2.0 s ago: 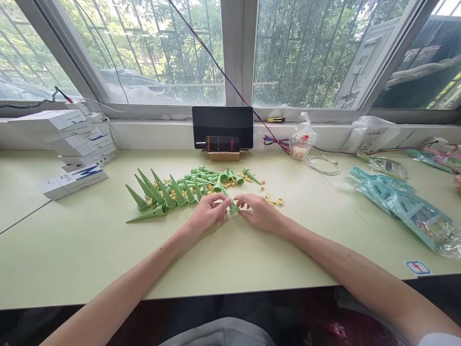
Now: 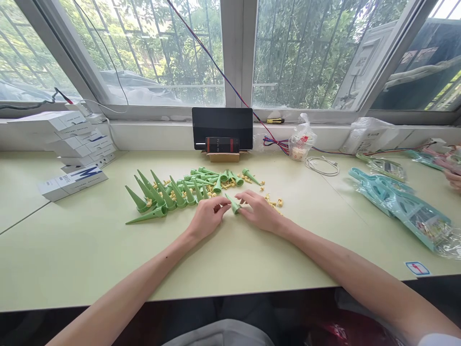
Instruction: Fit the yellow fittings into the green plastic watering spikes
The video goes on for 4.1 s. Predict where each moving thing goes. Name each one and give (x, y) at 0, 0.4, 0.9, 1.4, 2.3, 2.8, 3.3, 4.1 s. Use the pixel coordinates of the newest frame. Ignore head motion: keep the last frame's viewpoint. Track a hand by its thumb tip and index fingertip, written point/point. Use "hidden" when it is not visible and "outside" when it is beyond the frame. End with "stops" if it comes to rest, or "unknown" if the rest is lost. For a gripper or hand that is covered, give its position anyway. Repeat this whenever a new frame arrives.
small yellow fitting: (261, 189) (262, 189) (263, 188) (264, 188) (264, 187) (256, 189) (249, 198) (244, 198)
right hand: (242, 208)/(233, 200) (261, 185)/(258, 186) (264, 191)/(265, 191) (268, 193)/(266, 191) (268, 188)/(266, 192) (258, 190)/(256, 196) (252, 195)/(252, 201) (245, 198)/(246, 202)

